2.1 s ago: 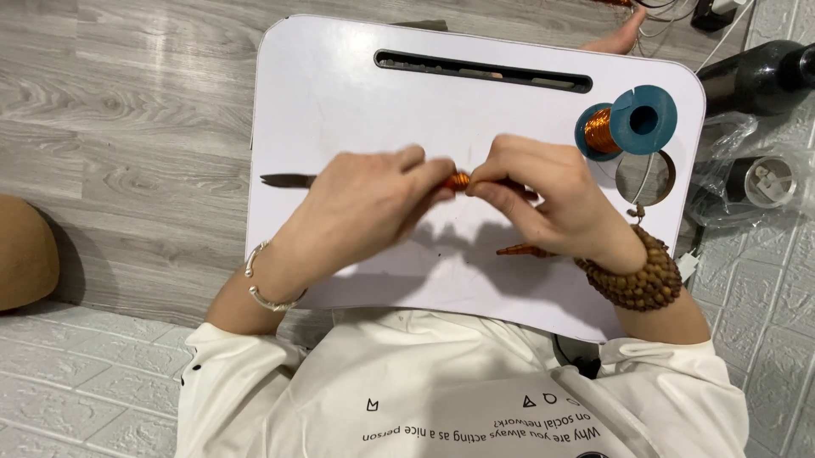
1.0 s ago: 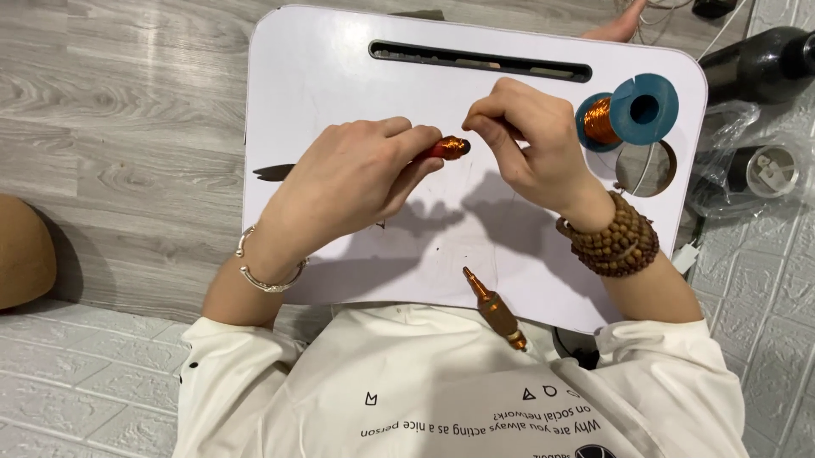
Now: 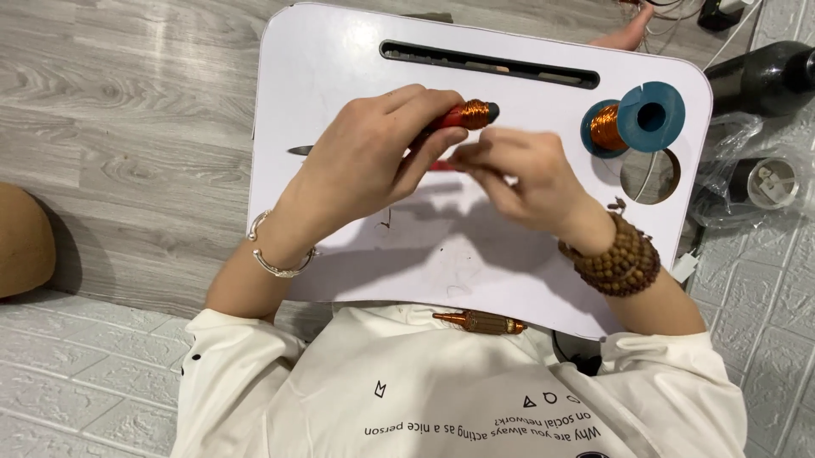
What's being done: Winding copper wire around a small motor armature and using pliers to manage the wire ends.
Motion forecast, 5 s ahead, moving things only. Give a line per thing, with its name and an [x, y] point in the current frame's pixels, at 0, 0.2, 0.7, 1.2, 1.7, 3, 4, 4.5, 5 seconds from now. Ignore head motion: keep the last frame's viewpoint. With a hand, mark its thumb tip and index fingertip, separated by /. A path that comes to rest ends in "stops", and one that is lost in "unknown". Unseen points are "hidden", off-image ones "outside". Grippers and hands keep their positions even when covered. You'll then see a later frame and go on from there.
red and black pliers: [386, 140] [369, 146] [386, 174] [372, 165] [393, 204] [376, 194] [391, 176] [410, 190] [411, 185]
thin copper wire coil: [475, 114] [471, 147] [491, 170] [476, 164] [496, 218] [481, 208] [496, 185] [501, 186] [483, 168]
left hand: [455, 131]/[459, 107] [461, 157]/[445, 141] [469, 188]/[477, 145] [458, 169]/[445, 155] [476, 234]/[487, 197] [472, 219]/[460, 194] [479, 194]/[492, 158] [490, 206]/[512, 162] [476, 190]/[494, 155]
right hand: [467, 163]/[452, 163] [490, 143]/[494, 139] [507, 147]/[475, 152] [479, 202]/[478, 196] [497, 193]/[492, 193] [497, 191]/[505, 183] [504, 205]/[512, 203] [491, 216]/[479, 212] [490, 228]/[490, 239]

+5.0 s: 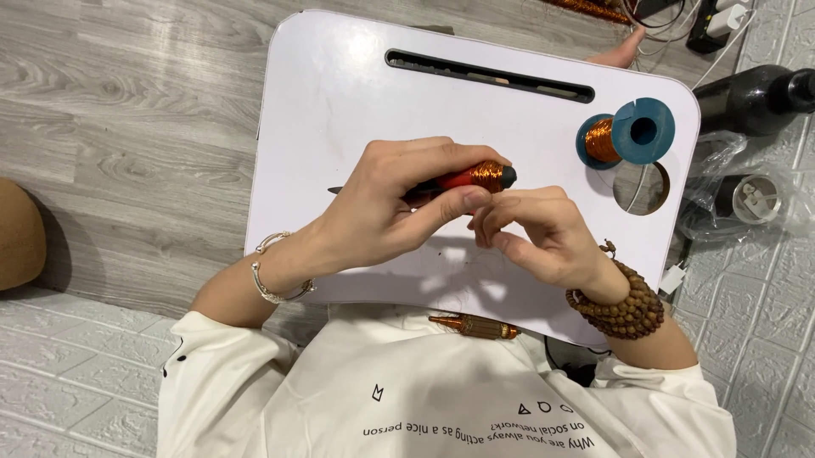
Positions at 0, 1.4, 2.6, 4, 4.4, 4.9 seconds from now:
red and black pliers: [420, 188] [401, 191] [426, 216] [413, 212] [416, 215] [419, 217]
thin copper wire coil: [488, 176] [498, 193] [511, 236] [499, 240] [492, 246] [486, 242]
left hand: [482, 194]/[500, 162] [493, 206]/[496, 177] [489, 253]/[497, 225] [480, 248]/[490, 223] [504, 262]/[482, 237] [495, 261]/[499, 231]
right hand: [492, 233]/[491, 244] [499, 241]/[506, 225] [505, 239]/[508, 205] [518, 234]/[517, 218] [512, 240]/[512, 235] [528, 252]/[526, 231]

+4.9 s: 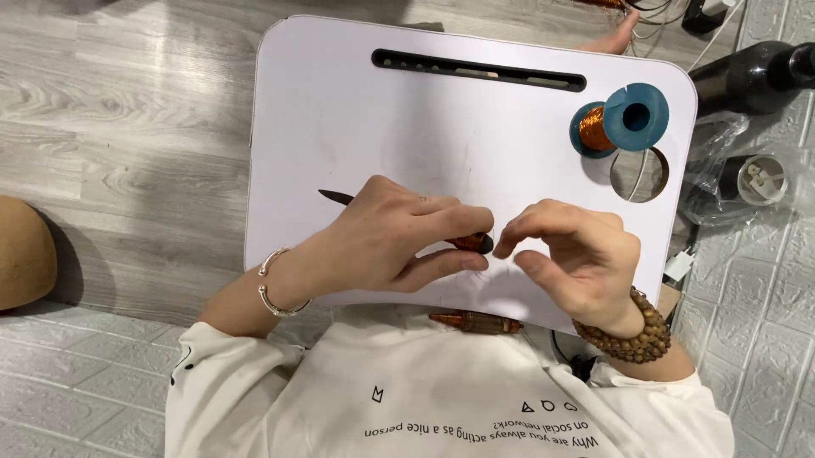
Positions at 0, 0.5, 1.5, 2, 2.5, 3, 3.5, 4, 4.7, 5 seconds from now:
red and black pliers: [404, 220] [406, 226] [397, 248] [396, 241] [399, 241] [391, 230] [399, 227] [404, 213] [396, 191] [408, 214]
thin copper wire coil: [471, 242] [472, 243] [468, 226] [462, 207] [473, 226] [475, 209] [490, 234] [500, 231] [502, 192] [509, 238]
left hand: [481, 260]/[484, 230] [483, 262]/[495, 230] [479, 244]/[485, 232] [475, 226]/[477, 209] [483, 245]/[482, 222] [464, 230]/[481, 175] [470, 258]/[487, 216] [489, 242]/[469, 220] [481, 201]/[461, 188] [498, 249]/[469, 223]
right hand: [517, 249]/[514, 228] [501, 244]/[498, 240] [504, 235]/[495, 223] [503, 245]/[496, 238] [500, 234]/[501, 226] [486, 238]/[481, 224] [496, 215]/[494, 204] [511, 224]/[511, 204] [488, 228]/[475, 215] [509, 196]/[511, 188]

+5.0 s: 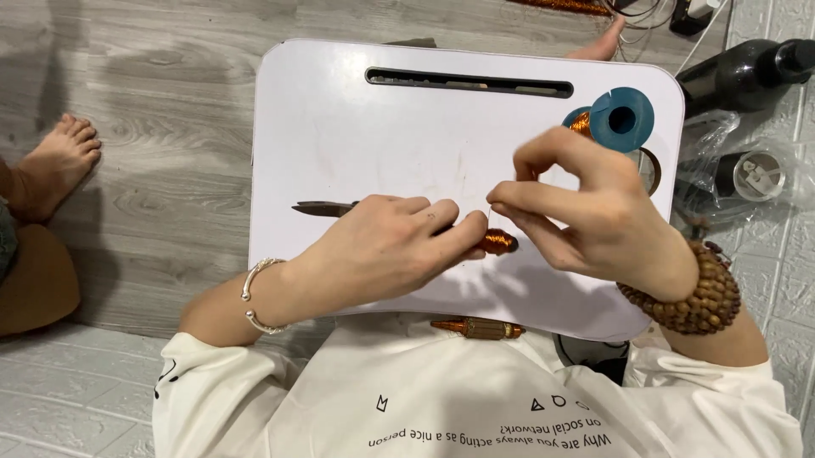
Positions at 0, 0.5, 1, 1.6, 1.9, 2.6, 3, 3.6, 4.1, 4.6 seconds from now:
red and black pliers: [400, 221] [396, 219] [364, 201] [364, 198] [360, 193] [380, 227] [396, 235] [404, 236] [388, 204] [380, 201]
thin copper wire coil: [498, 240] [474, 231] [468, 209] [469, 224] [468, 215] [471, 255] [471, 267] [479, 270] [477, 233] [483, 229]
left hand: [488, 252]/[459, 228] [461, 247]/[464, 215] [468, 219]/[440, 197] [474, 237]/[433, 219] [480, 225]/[430, 209] [476, 266]/[446, 252] [469, 275]/[459, 273] [472, 282]/[466, 271] [483, 244]/[458, 224] [495, 242]/[453, 221]
right hand: [495, 200]/[497, 192] [489, 230]/[473, 219] [485, 217]/[497, 221] [486, 263]/[476, 216] [481, 282]/[469, 257] [512, 193]/[517, 185] [513, 251]/[489, 244] [498, 286]/[480, 304] [492, 269]/[498, 231] [518, 228]/[505, 226]

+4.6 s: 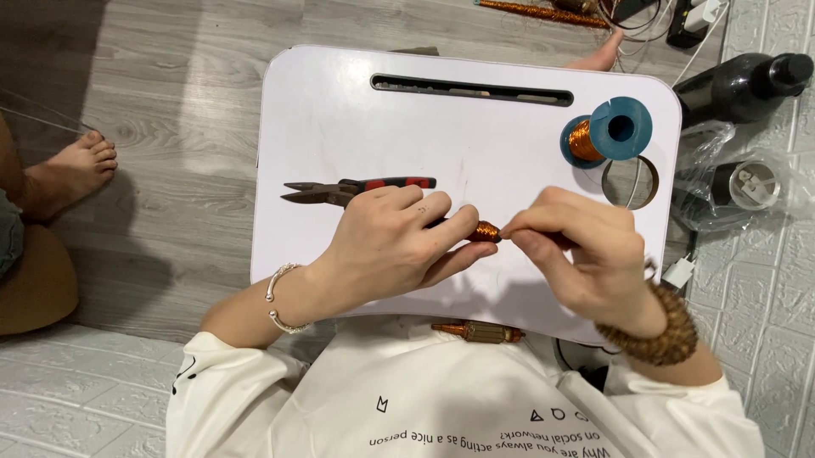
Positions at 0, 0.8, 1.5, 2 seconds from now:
red and black pliers: [385, 204] [390, 210] [403, 224] [381, 198]
thin copper wire coil: [485, 232] [492, 216] [500, 247] [481, 210]
left hand: [496, 245]/[456, 224] [476, 227]/[468, 198] [466, 229]/[477, 220] [442, 198]/[455, 189]
right hand: [519, 231]/[507, 230] [500, 201]/[480, 204] [493, 204]/[486, 209] [475, 235]/[468, 232]

